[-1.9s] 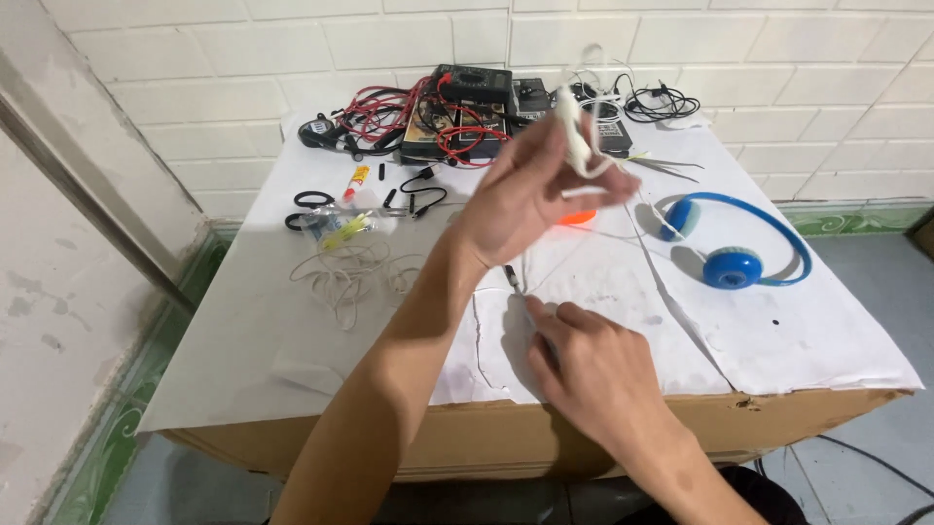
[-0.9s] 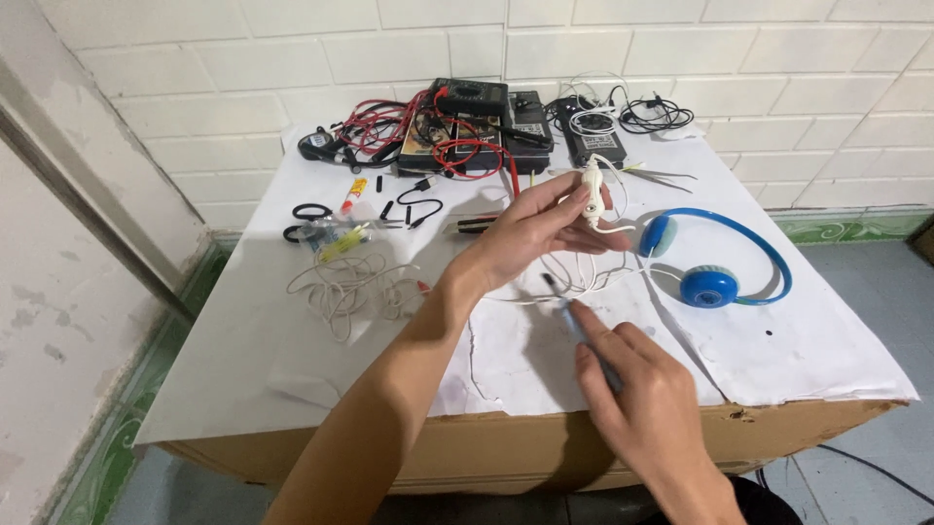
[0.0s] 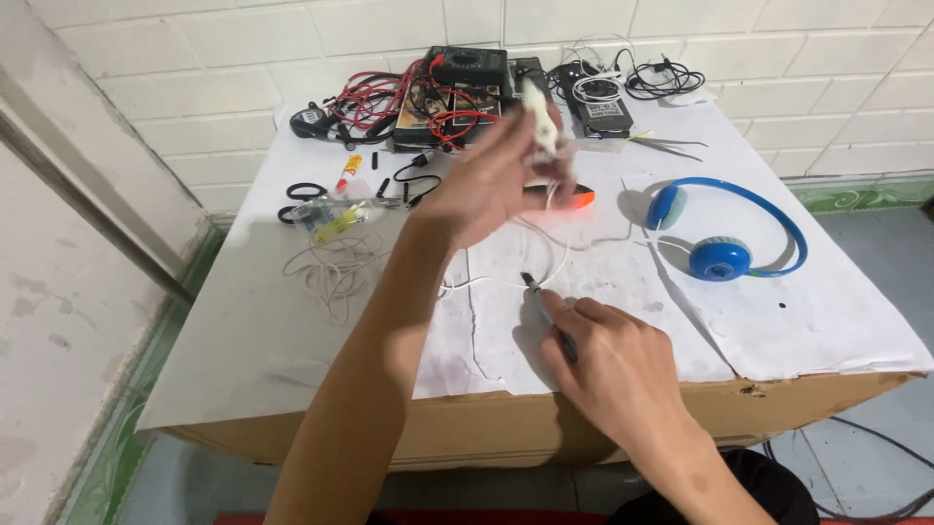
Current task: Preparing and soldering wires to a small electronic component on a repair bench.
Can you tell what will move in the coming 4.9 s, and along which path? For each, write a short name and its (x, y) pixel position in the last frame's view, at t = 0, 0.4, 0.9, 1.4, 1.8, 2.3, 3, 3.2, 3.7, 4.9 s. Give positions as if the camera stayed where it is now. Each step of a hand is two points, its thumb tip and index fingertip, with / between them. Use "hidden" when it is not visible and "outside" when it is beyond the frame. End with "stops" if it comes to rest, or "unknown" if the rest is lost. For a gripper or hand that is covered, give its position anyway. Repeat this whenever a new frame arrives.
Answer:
light blue pen-shaped tool: (546, 311) (553, 310) (555, 315) (548, 315) (550, 333) (542, 313) (539, 310) (533, 310) (529, 322) hidden
white headphone cable with inline remote: (543, 128) (531, 247) (546, 235) (580, 235) (568, 248) (551, 242) (559, 234) (567, 201) (620, 201) (621, 303)
left hand: (533, 116)/(568, 125) (554, 217)/(517, 187) (541, 232)/(536, 238) (579, 219)/(569, 226) (557, 278)/(538, 284) (575, 215)/(570, 231) (575, 212)/(570, 226) (588, 145)/(586, 167) outside/(759, 1) (377, 294)/(367, 229)
right hand: (554, 332)/(548, 296) (565, 332)/(549, 295) (563, 335)/(549, 300) (551, 335)/(545, 302) (548, 343)/(543, 304) (549, 336)/(541, 296) (544, 338)/(533, 297) (543, 335)/(527, 293) (539, 341)/(523, 300) (522, 319)/(529, 310)

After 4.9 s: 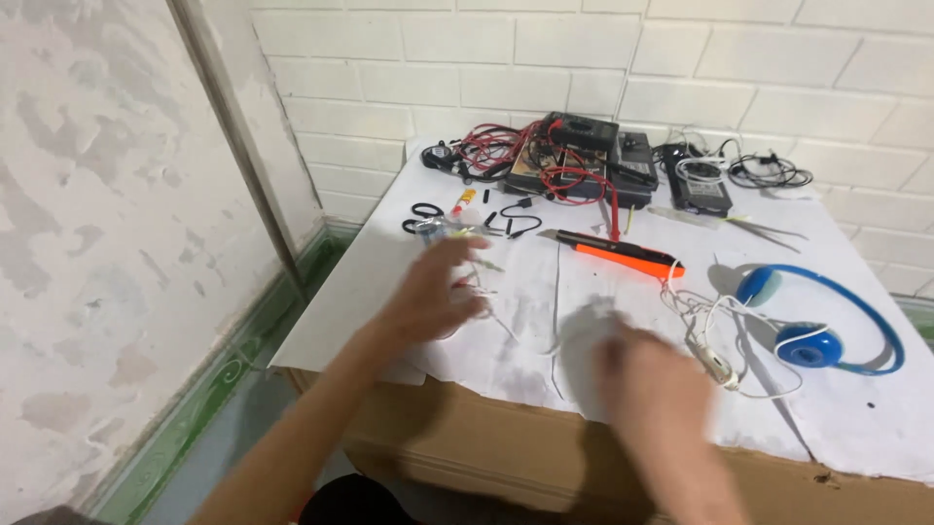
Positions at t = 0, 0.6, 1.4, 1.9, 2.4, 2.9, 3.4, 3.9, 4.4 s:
light blue pen-shaped tool: hidden (570, 349) (577, 342) (673, 364) (629, 362) (594, 357) (568, 348) (557, 348) (589, 288)
white headphone cable with inline remote: (712, 354) (712, 354) (712, 354) (712, 354) (600, 331) (609, 328) (615, 284) (511, 344) (503, 347)
left hand: (484, 303)/(488, 247) (460, 266)/(475, 248) (493, 325)/(467, 259) (524, 321)/(508, 264) (583, 325)/(583, 338) (591, 325)/(601, 328) (664, 226)/(672, 225) (714, 191)/(708, 110) (494, 287)/(474, 292)
right hand: (607, 355)/(612, 350) (580, 389)/(580, 356) (596, 374)/(578, 335) (666, 396)/(671, 353) (622, 388)/(625, 366) (584, 381)/(585, 355) (562, 397)/(570, 364) (560, 391)/(560, 355) (608, 295)/(606, 280)

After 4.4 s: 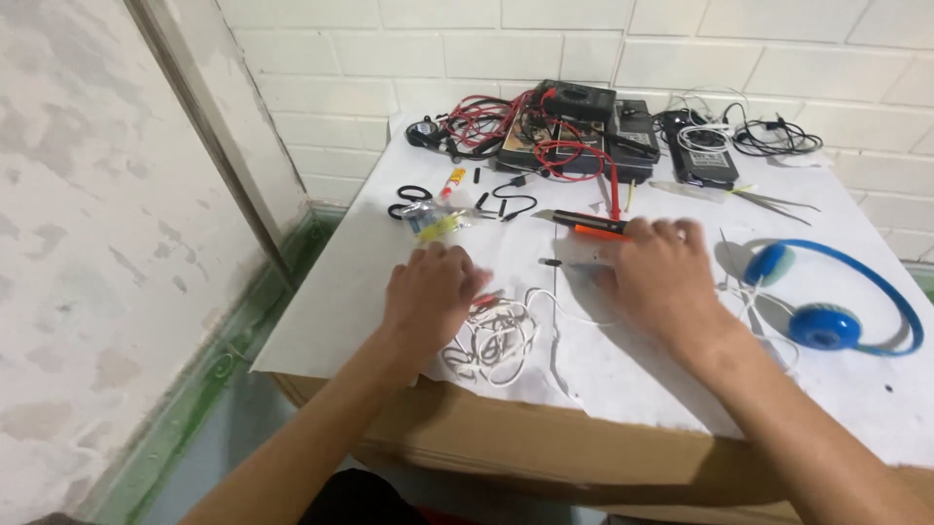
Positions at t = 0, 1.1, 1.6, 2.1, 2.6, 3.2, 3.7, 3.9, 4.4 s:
light blue pen-shaped tool: (587, 271) (617, 261) stops
white headphone cable with inline remote: (496, 338) (507, 318) (497, 317) (491, 340) (495, 340) (494, 334) (491, 345) (502, 342) (517, 345)
left hand: (485, 273)/(464, 278) (554, 221)/(559, 205) (492, 200)/(501, 197) (458, 267)/(466, 259) (467, 223)/(497, 222) (524, 218)/(512, 257) (487, 207)/(476, 239) (521, 239)/(481, 262) (499, 215)/(496, 247)
right hand: (607, 276)/(604, 260) (571, 202)/(574, 242) (554, 243)/(547, 233) (496, 306)/(505, 301) (535, 268)/(521, 245) (539, 258)/(542, 223) (555, 310)/(549, 272) (561, 319)/(562, 315) (574, 327)/(582, 322)

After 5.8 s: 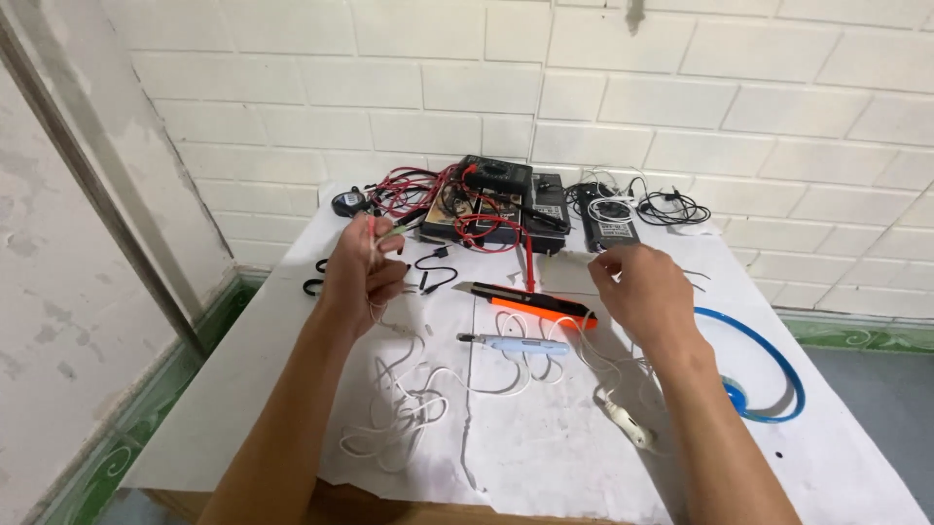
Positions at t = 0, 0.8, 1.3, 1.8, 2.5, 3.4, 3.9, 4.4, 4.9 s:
red multimeter probe: (528, 262) (522, 252) (522, 260) (560, 237) (510, 283) (524, 260) (518, 264) stops
left hand: (370, 214)/(386, 229) (425, 256)/(423, 220) (461, 261)/(475, 259) (456, 272)/(474, 265) (408, 299)/(413, 289) (457, 291)/(460, 300) (455, 299)/(460, 302) (467, 302)/(459, 292) (465, 288)/(463, 287)
right hand: (595, 271)/(599, 265) (517, 272)/(529, 268) (524, 236)/(522, 256) (549, 228)/(553, 257) (495, 260)/(496, 288) (509, 255)/(509, 265) (503, 260)/(501, 264) stops

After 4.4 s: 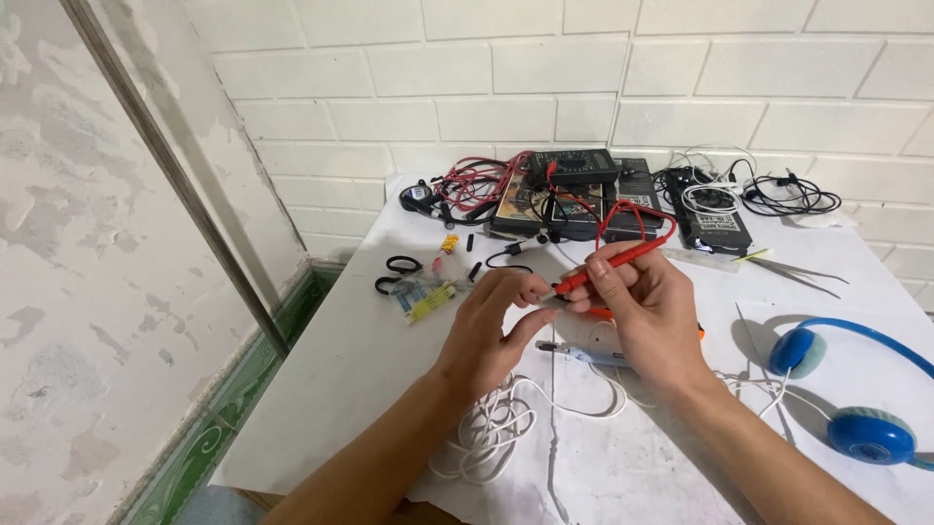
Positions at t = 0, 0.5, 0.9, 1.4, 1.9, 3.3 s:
red multimeter probe: (609, 264) (611, 266) (612, 267) (611, 267) (611, 265) (667, 227)
left hand: (552, 309)/(543, 298) (550, 294)/(548, 293) (542, 292)/(545, 298) (548, 293)/(540, 296) (518, 324)/(515, 326) (564, 275)/(563, 269)
right hand: (593, 263)/(587, 261) (598, 267)/(590, 267) (597, 267)/(587, 268) (600, 257)/(594, 266) (591, 266)/(591, 280) (649, 224)/(643, 231)

